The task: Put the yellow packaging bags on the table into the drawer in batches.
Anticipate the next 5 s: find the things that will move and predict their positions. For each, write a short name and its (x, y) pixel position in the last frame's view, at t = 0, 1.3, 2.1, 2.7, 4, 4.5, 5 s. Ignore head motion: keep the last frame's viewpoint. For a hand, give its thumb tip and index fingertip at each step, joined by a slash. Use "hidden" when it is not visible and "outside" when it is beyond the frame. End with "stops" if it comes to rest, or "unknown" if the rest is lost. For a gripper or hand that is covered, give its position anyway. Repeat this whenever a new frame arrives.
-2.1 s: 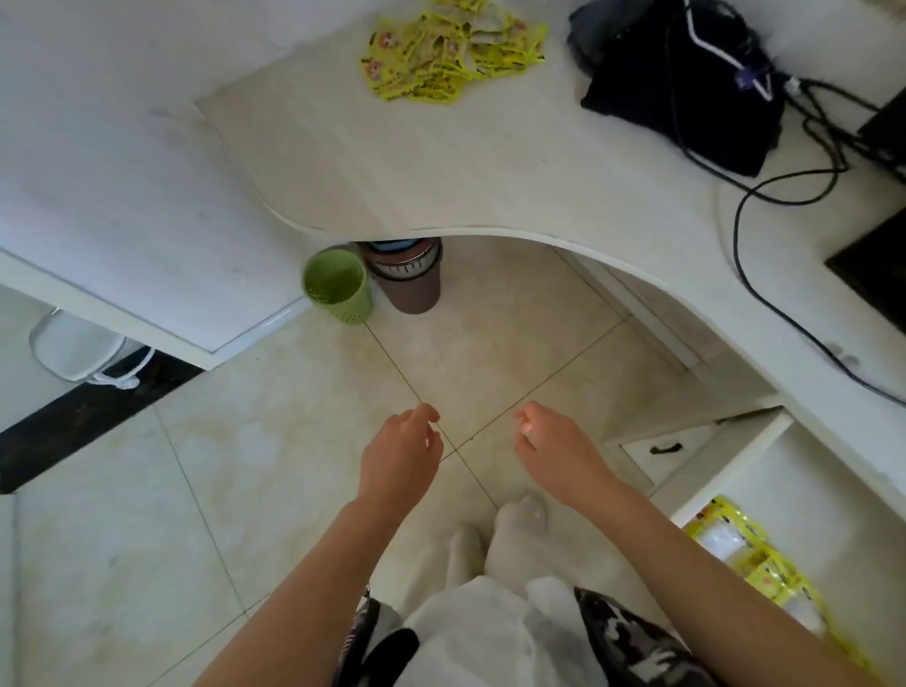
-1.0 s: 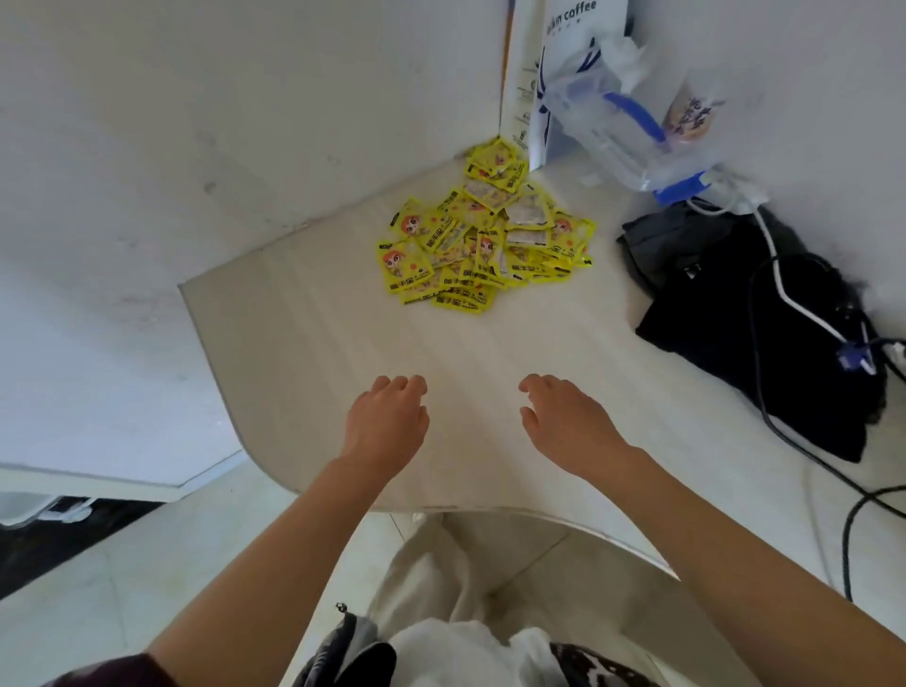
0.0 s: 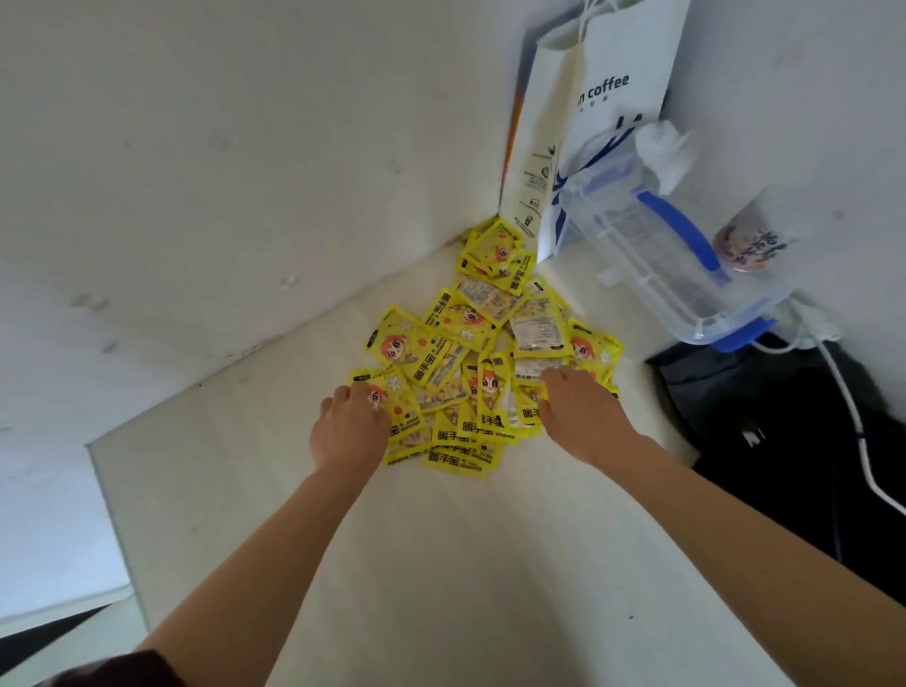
bunch of yellow hand-warmer packets: (388, 401) (356, 416) (416, 353) (383, 369) (408, 440) (409, 436) (397, 452)
bunch of yellow hand-warmer packets: (539, 331) (546, 339) (534, 338) (532, 346) (591, 365) (591, 376) (589, 404)
left hand: (378, 405)/(369, 390) (367, 414)/(342, 402) (414, 344)/(423, 324) (388, 363)/(372, 332) (409, 419)/(403, 423) (413, 418)/(403, 420) (401, 438)/(389, 439)
right hand: (547, 398)/(547, 379) (540, 355)/(562, 342) (539, 343)/(561, 326) (539, 355)/(551, 339) (588, 370)/(591, 366) (587, 380)/(590, 374) (585, 405)/(587, 394)

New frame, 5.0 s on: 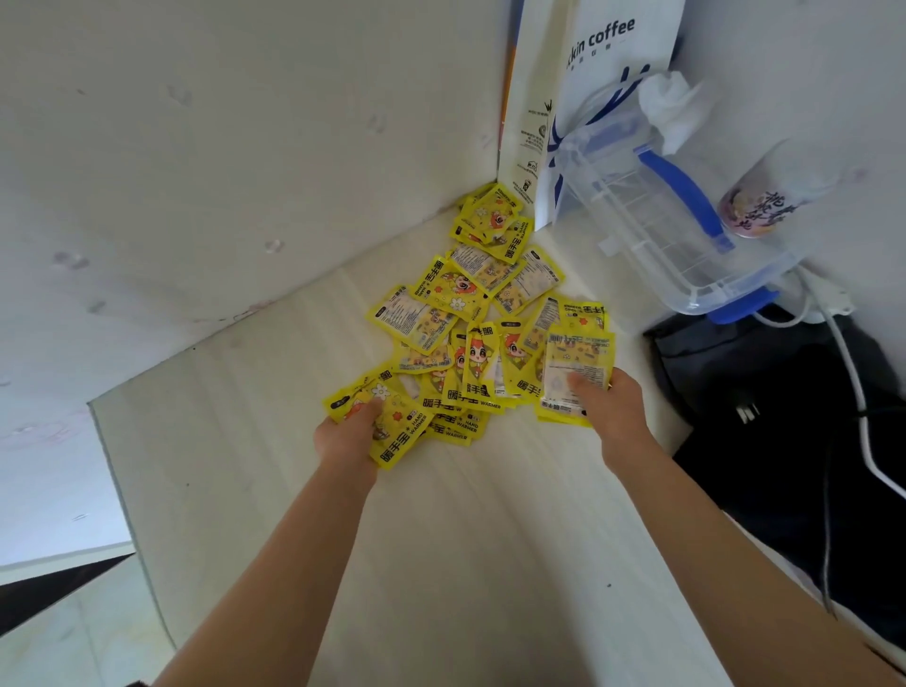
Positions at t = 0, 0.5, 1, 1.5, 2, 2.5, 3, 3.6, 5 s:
bunch of yellow hand-warmer packets: (382, 416) (345, 497) (337, 616) outside outside outside outside outside outside
bunch of yellow hand-warmer packets: (576, 374) (541, 456) (516, 581) outside outside outside outside outside outside
left hand: (385, 403)/(374, 403) (344, 482)/(340, 472) (344, 584)/(341, 567) outside outside outside outside outside outside
right hand: (573, 374)/(577, 364) (543, 464)/(544, 447) (518, 589)/(521, 569) outside outside outside outside outside outside

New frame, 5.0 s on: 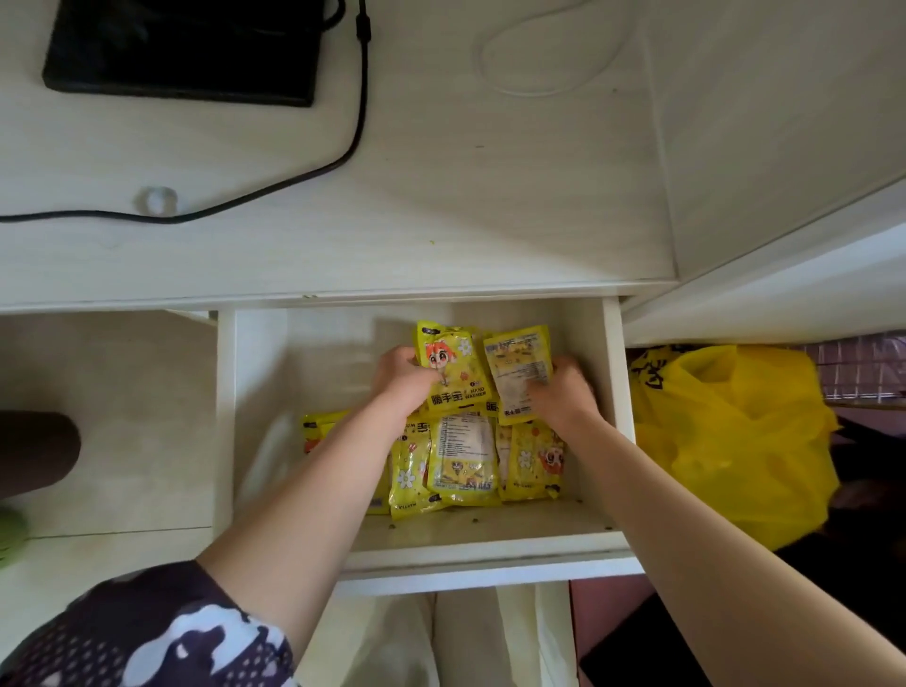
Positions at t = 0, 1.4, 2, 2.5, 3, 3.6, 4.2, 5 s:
left hand: (441, 376)/(428, 358) outside outside outside outside outside outside outside
right hand: (534, 386)/(536, 376) outside/(254, 673) outside outside outside outside outside outside

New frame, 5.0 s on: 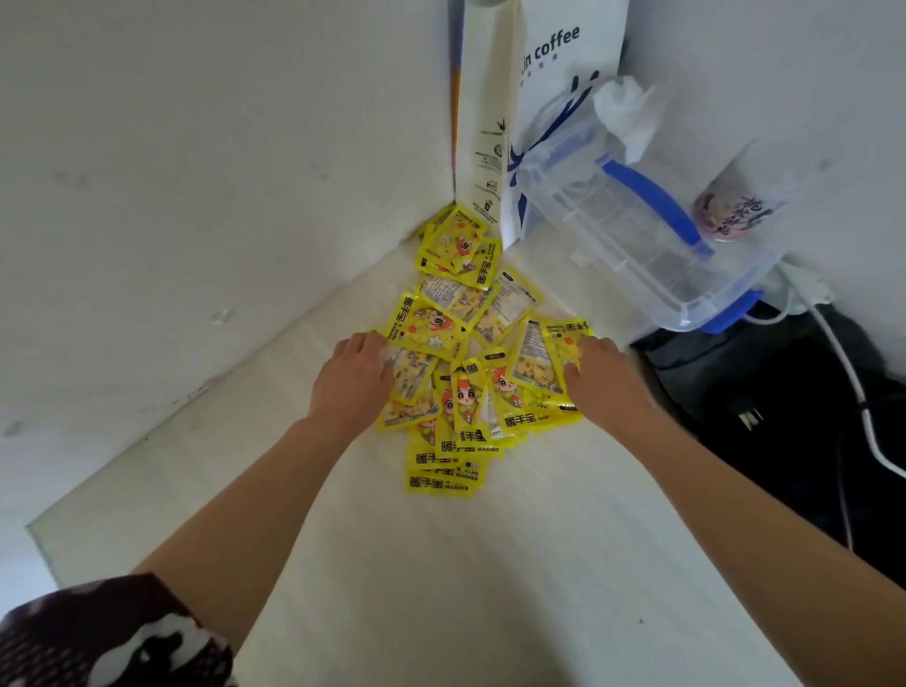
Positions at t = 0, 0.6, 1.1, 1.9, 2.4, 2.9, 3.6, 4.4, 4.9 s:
bunch of yellow hand-warmer packets: (403, 371) (406, 380) (398, 388) (389, 387) (400, 385) (401, 386) (385, 358) (424, 336) (395, 365)
bunch of yellow hand-warmer packets: (568, 348) (558, 353) (556, 363) (568, 363) (543, 349) (539, 348) (548, 352) (557, 377) (542, 366)
left hand: (386, 362)/(380, 344) (405, 391)/(381, 348) (398, 425)/(368, 393) (367, 388)/(367, 379) (389, 380)/(368, 375) (403, 395)/(386, 384) (385, 372)/(381, 357) (433, 336)/(412, 341) (399, 373)/(388, 366)
right hand: (572, 363)/(581, 346) (560, 375)/(568, 354) (548, 383)/(587, 338) (566, 360)/(579, 354) (534, 350)/(565, 336) (522, 345)/(552, 345) (540, 346)/(550, 346) (543, 372)/(558, 366) (529, 359)/(547, 355)

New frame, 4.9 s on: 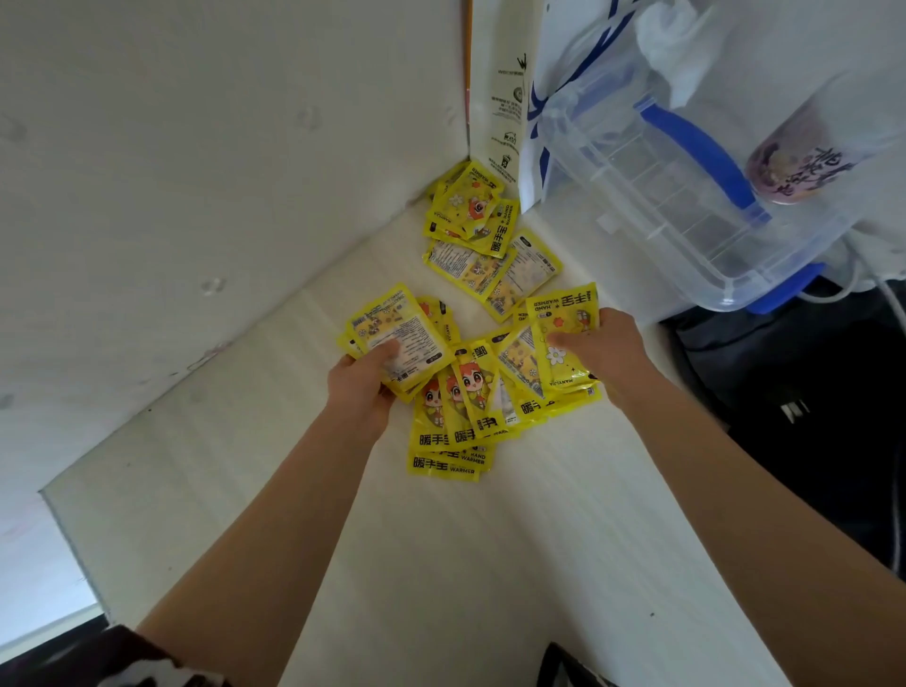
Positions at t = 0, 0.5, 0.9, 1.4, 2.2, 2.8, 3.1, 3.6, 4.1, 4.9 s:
bunch of yellow hand-warmer packets: (401, 340) (342, 341) (345, 443) (328, 680) outside outside outside outside outside outside
bunch of yellow hand-warmer packets: (559, 344) (589, 356) (577, 476) outside outside outside outside outside outside outside
left hand: (404, 350)/(393, 341) (345, 350)/(336, 334) (344, 461)/(340, 424) outside/(321, 652) outside outside outside outside outside outside
right hand: (546, 337)/(566, 332) (576, 349)/(581, 337) (566, 466)/(571, 447) outside outside outside outside outside outside outside

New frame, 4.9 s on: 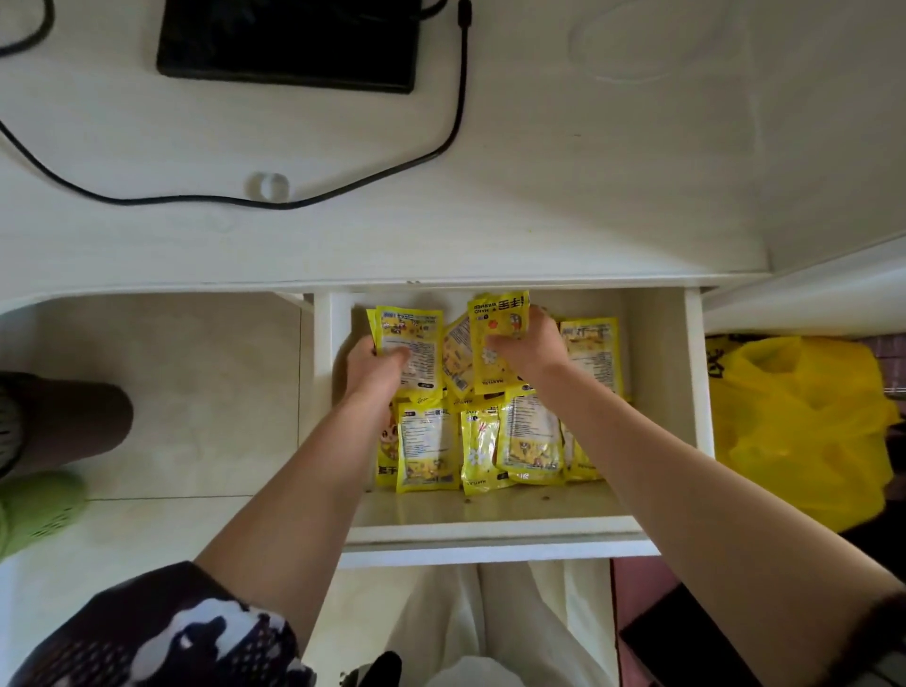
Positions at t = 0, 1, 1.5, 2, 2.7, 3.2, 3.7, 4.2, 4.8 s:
left hand: (411, 348)/(390, 340) (388, 425)/(381, 397) (252, 659)/(244, 609) outside outside outside outside outside outside
right hand: (486, 337)/(504, 321) (558, 408)/(548, 376) (397, 571)/(377, 516) outside outside outside outside outside outside

